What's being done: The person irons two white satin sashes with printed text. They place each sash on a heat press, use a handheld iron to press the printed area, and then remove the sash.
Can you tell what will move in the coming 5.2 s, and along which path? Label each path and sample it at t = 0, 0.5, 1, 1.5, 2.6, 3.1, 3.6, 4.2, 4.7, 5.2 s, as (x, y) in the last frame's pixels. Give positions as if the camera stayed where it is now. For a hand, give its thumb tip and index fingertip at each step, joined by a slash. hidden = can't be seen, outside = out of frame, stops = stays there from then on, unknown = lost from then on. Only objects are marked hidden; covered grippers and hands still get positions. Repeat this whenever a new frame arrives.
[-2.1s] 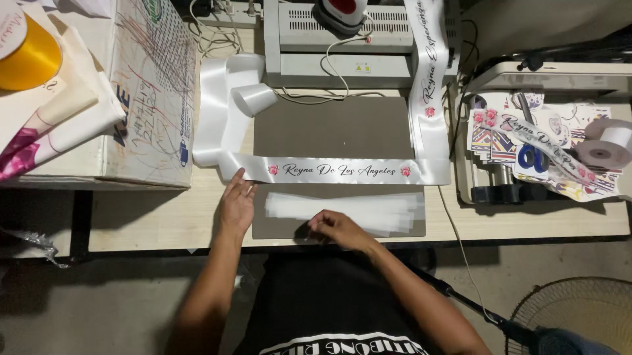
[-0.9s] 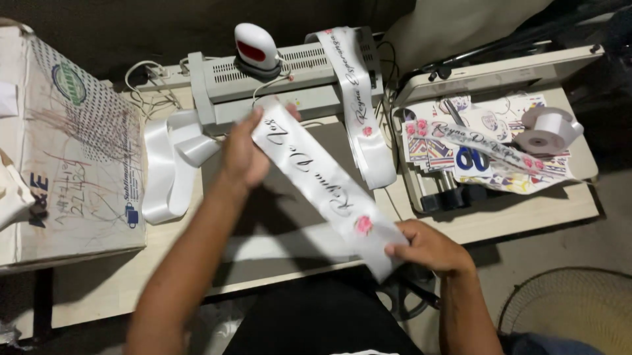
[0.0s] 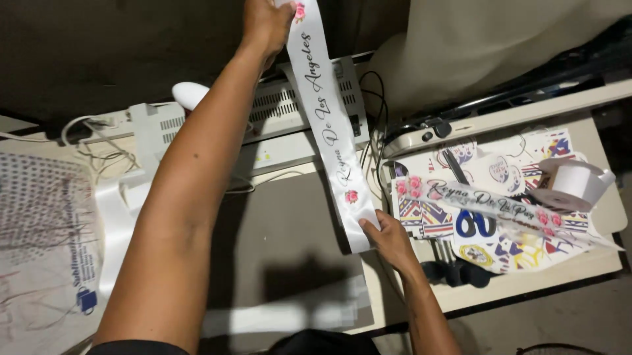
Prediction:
plain white satin sash: (112, 227) (112, 227) (112, 227) (112, 227) (104, 221) (75, 233) (55, 234) (116, 332) outside (255, 273)
left hand: (296, 5)/outside (318, 113)/(314, 103) (155, 273)/(153, 269) (119, 268)/(98, 265) (110, 287)/(90, 276) (90, 293)/(75, 281) (77, 291)/(71, 276) outside outside (181, 326)/(200, 307)
right hand: (361, 221)/(359, 222) (357, 212)/(376, 185) (359, 232)/(374, 213) (162, 296)/(173, 285) (129, 251)/(140, 254) (88, 266)/(99, 259) outside (132, 335)/(136, 297) outside (310, 260)/(300, 245)

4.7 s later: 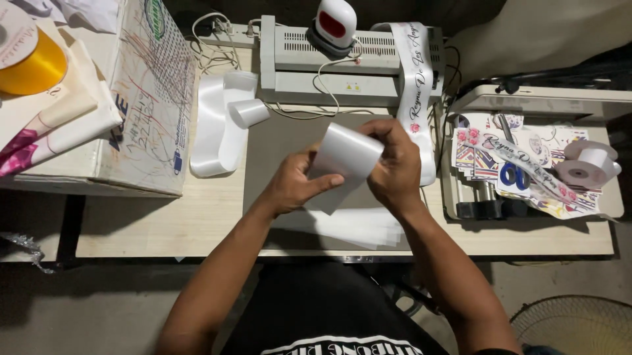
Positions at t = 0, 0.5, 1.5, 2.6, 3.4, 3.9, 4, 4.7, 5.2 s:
plain white satin sash: (346, 158) (377, 143) (382, 125) (403, 115) (346, 139) (342, 150) (340, 153) (335, 166) (337, 161)
left hand: (340, 178)/(343, 158) (301, 180)/(305, 180) (324, 161)/(328, 164) (347, 156)/(349, 156) (281, 135)/(275, 123) (277, 144)/(278, 140) (276, 145)/(277, 142) (283, 159)/(281, 161) (281, 154)/(279, 156)
right hand: (352, 148)/(363, 132) (453, 107)/(456, 89) (433, 89)/(432, 64) (458, 62)/(451, 59) (417, 133)/(424, 124) (405, 142)/(403, 139) (399, 145)/(399, 143) (377, 162)/(377, 165) (387, 157)/(385, 159)

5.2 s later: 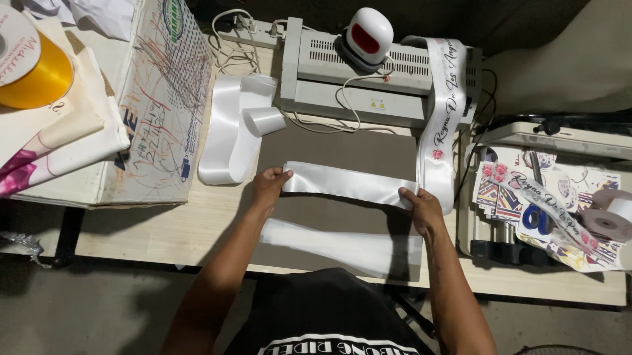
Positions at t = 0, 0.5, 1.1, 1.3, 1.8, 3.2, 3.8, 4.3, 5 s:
plain white satin sash: (349, 185) (351, 182) (349, 179) (346, 177) (347, 174) (372, 198) (372, 204) (375, 195) (395, 206)
left hand: (291, 172)/(288, 174) (289, 166)/(288, 168) (284, 162)/(285, 166) (281, 160)/(282, 166) (277, 158)/(276, 165) (384, 192)/(380, 190) (383, 187)/(374, 189) (370, 177)/(364, 178) (384, 225)/(378, 185)
right hand: (402, 189)/(400, 190) (410, 186)/(406, 185) (410, 184)/(406, 183) (414, 185)/(414, 189) (423, 178)/(420, 177) (383, 196)/(384, 189) (384, 193)/(387, 190) (398, 195)/(397, 195) (415, 204)/(400, 197)

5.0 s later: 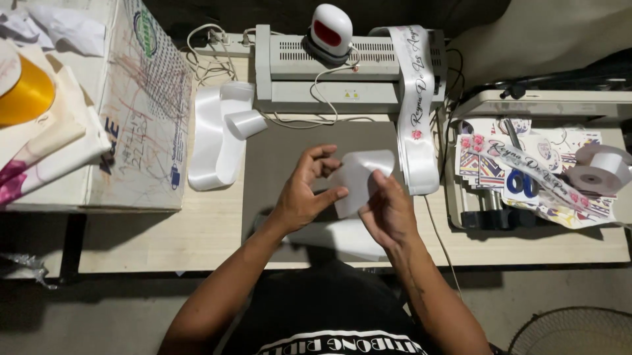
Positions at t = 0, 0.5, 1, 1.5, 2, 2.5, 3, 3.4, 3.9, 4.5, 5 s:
plain white satin sash: (361, 177) (356, 188) (335, 197) (330, 204) (328, 203) stops
transfer film strip printed "Reyna De La Paz": (529, 167) (529, 167) (529, 167) (529, 167) (529, 167) (529, 167) (529, 167) (529, 167) (525, 169) (523, 173) (474, 184)
left hand: (345, 191)/(338, 156) (260, 209)/(259, 208) (218, 200)/(217, 199) (215, 204)/(211, 206) (215, 202)/(208, 200) (213, 202)/(206, 199) (210, 202)/(203, 197) (211, 201)/(200, 196) (263, 199)/(258, 190) (357, 215)/(356, 207) (426, 202)/(418, 181)
right hand: (378, 172)/(365, 169) (474, 172)/(470, 162) (445, 193)/(449, 190) (432, 198)/(435, 198) (432, 200)/(438, 200) (426, 200)/(437, 200) (427, 201)/(438, 200) (433, 202)/(450, 201) (481, 164)/(486, 161) (481, 154)/(485, 152) (438, 180)/(444, 180)

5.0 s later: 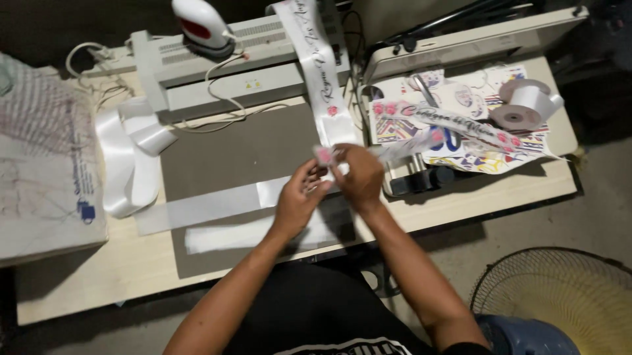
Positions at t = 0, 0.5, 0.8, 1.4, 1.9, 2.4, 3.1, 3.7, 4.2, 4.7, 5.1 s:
transfer film strip printed "Reyna De La Paz": (387, 151) (266, 184) (247, 195) (253, 197) stops
left hand: (326, 184)/(318, 162) (218, 173)/(233, 170) (167, 196)/(181, 194) (194, 210)/(193, 212) (190, 214)/(187, 219) (190, 213)/(185, 221) (191, 214)/(186, 219) (194, 215)/(189, 220) (195, 216)/(189, 222) (184, 223)/(173, 219) (218, 238)/(205, 218)
right hand: (335, 157)/(341, 156) (305, 198)/(307, 185) (320, 191)/(324, 192) (313, 181)/(320, 190) (314, 183)/(322, 191) (313, 185)/(326, 192) (311, 183)/(324, 190) (315, 183)/(328, 188) (315, 182)/(327, 188) (329, 190)/(338, 183) (300, 211)/(304, 191)

